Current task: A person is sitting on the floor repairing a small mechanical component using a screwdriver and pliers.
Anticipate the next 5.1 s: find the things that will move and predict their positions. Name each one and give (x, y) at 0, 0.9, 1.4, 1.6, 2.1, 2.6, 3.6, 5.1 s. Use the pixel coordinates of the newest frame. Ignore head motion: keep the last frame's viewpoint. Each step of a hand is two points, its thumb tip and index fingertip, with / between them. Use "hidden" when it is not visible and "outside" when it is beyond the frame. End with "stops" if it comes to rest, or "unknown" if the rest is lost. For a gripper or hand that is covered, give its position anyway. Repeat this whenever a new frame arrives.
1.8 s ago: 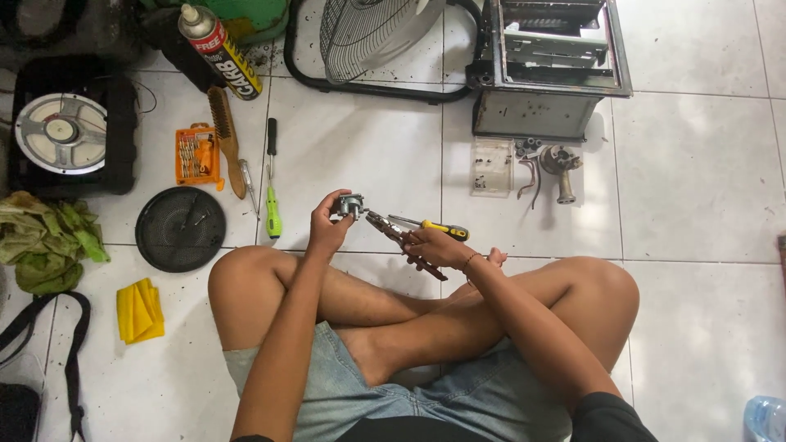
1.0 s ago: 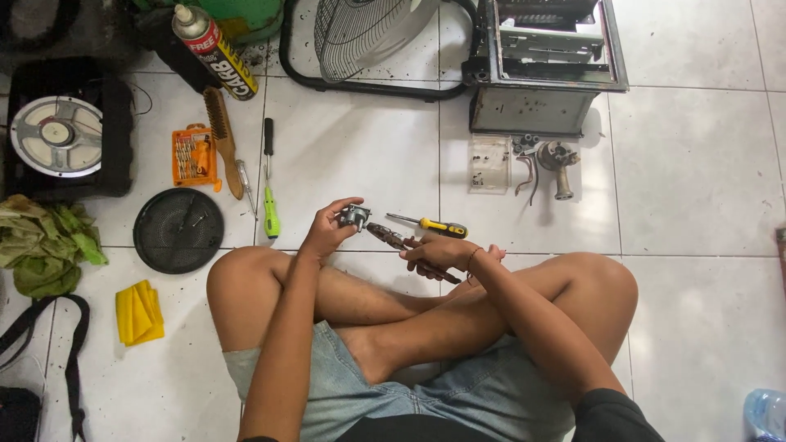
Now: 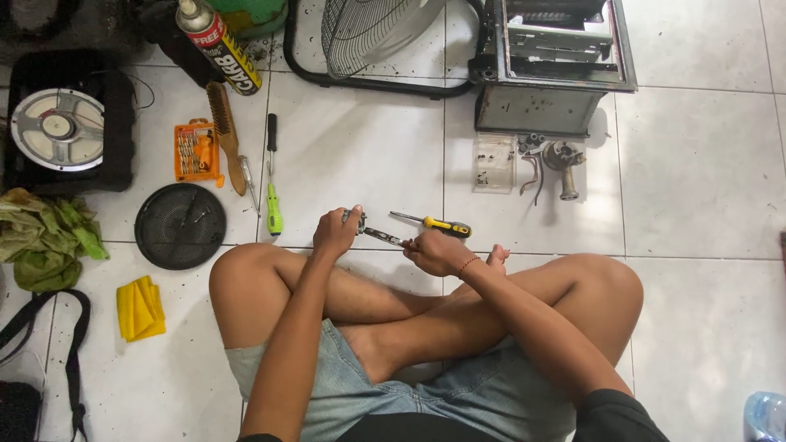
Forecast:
small gray metal valve body: (352, 220) (363, 210) (361, 212) (357, 213) (343, 199) (383, 227) (383, 226) (388, 222)
red-handled pliers: (398, 242) (402, 226) (402, 228) (400, 227) (388, 244) (412, 256) stops
left hand: (357, 209)/(352, 228) (377, 208)/(362, 200) (369, 207)/(371, 212) (355, 198)/(362, 212) (354, 206)/(348, 194) (393, 244)/(387, 216) stops
right hand: (409, 248)/(421, 262) (399, 243)/(405, 250) (402, 245)/(411, 255) (401, 245)/(410, 249) (400, 262)/(403, 246) (408, 217)/(407, 235) (405, 221)/(402, 229) (412, 233)/(412, 235)

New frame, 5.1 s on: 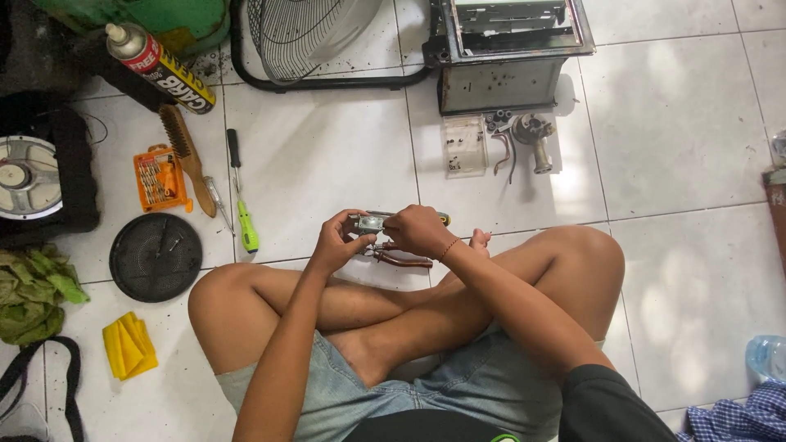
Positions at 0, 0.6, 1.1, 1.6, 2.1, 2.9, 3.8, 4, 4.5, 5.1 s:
small gray metal valve body: (367, 223) (366, 223) (365, 222) (365, 222) (366, 222) (365, 224) (356, 224) (350, 219) (337, 216) (334, 219)
small brass valve stem: hidden hidden hidden hidden hidden hidden (378, 216) (380, 211) (383, 209) (421, 190)
left hand: (378, 239)/(368, 217) (377, 238)/(366, 215) (377, 237)/(366, 215) (376, 237)/(365, 214) (376, 239)/(365, 215) (376, 241)/(365, 215) (364, 240)/(356, 211) (356, 236)/(348, 201) (330, 224)/(341, 199) (329, 225)/(339, 200)
right hand: (393, 232)/(393, 233) (387, 229)/(387, 225) (390, 229)/(386, 230) (387, 224)/(385, 229) (388, 227)/(385, 229) (387, 230)/(386, 228) (388, 220)/(381, 217) (390, 214)/(382, 213) (389, 211)/(384, 204) (426, 192)/(425, 193)

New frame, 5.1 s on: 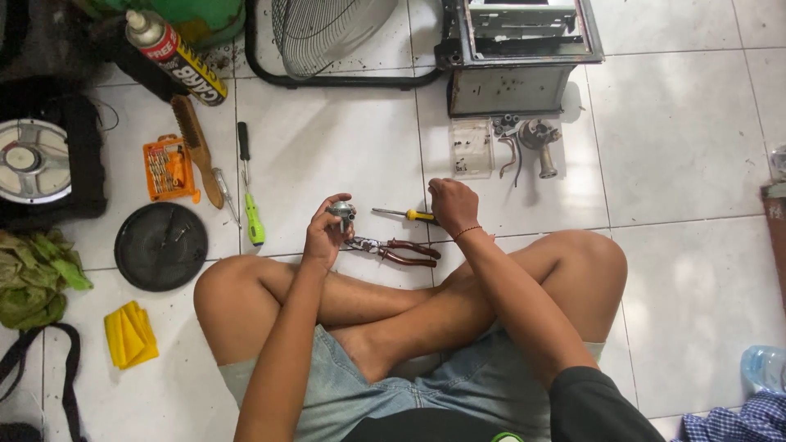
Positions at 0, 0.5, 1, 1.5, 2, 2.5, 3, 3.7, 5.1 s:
small gray metal valve body: (343, 212) (346, 217) (360, 225) (356, 226) (358, 224) (352, 225) stops
small brass valve stem: (430, 188) (430, 188) (423, 175) (431, 180) (406, 190) (409, 191) (409, 194) hidden (430, 181)
left hand: (338, 218)/(348, 194) (353, 214)/(353, 201) (355, 213)/(357, 216) (360, 231)/(361, 211) (361, 230)/(364, 212) (355, 223)/(355, 209) stops
right hand: (434, 190)/(434, 191) (431, 187)/(431, 184) (429, 170)/(428, 177) (434, 183)/(434, 182) (408, 189)/(408, 186) (411, 177)/(407, 194) (412, 186)/(415, 196) (436, 190)/(437, 191) (429, 186)/(431, 182)

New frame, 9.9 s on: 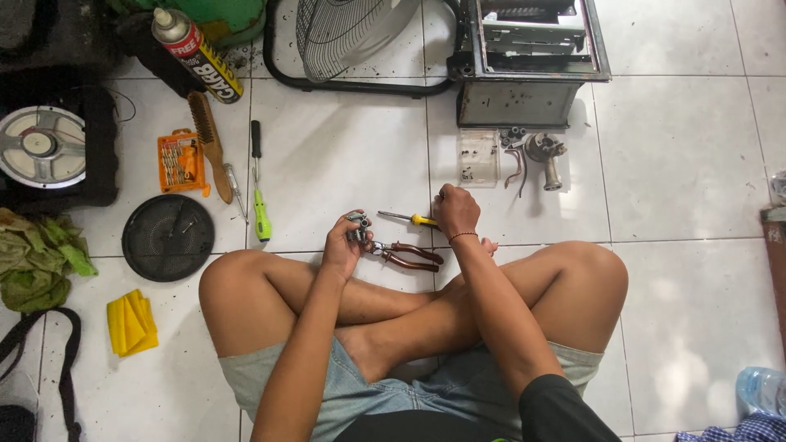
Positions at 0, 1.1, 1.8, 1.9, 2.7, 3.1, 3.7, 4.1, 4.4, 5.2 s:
small brass valve stem: (440, 196) (440, 195) (442, 195) (441, 195) (442, 195) (427, 193) (427, 184) (428, 179) (434, 179) (508, 167)
right hand: (439, 200)/(443, 198) (439, 199)/(443, 197) (441, 200)/(443, 195) (442, 201)/(443, 197) (442, 199)/(444, 195) (425, 195)/(425, 184) (428, 182)/(420, 176) (427, 186)/(427, 176) (433, 183)/(435, 178) (511, 169)/(510, 164)

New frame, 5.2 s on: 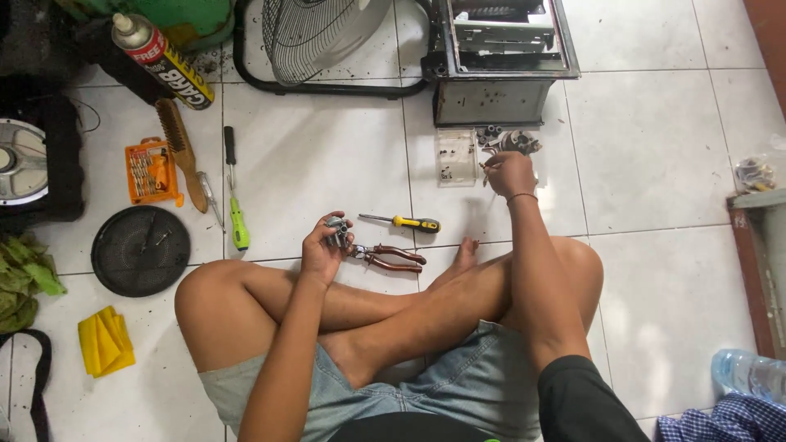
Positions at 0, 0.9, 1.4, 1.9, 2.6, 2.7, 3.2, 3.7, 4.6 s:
small gray metal valve body: (336, 231) (340, 231) (340, 228) (348, 229) (361, 229) (359, 227) (342, 222) (330, 222) (336, 222)
small brass valve stem: (484, 167) (462, 159) (453, 163) stops
left hand: (332, 229)/(340, 211) (335, 230)/(343, 213) (336, 230)/(344, 211) (342, 238)/(352, 211) (366, 236)/(356, 218) (364, 233)/(357, 221) (349, 230)/(345, 215) (347, 228)/(332, 214) (363, 229)/(334, 208)
right hand: (489, 169)/(487, 164) (469, 162)/(464, 153) (470, 163)/(462, 152) (423, 194)/(415, 188) (382, 233)/(376, 228) (386, 229)/(382, 226) (418, 231)/(416, 220) (404, 225)/(403, 227) (399, 223)/(399, 226)

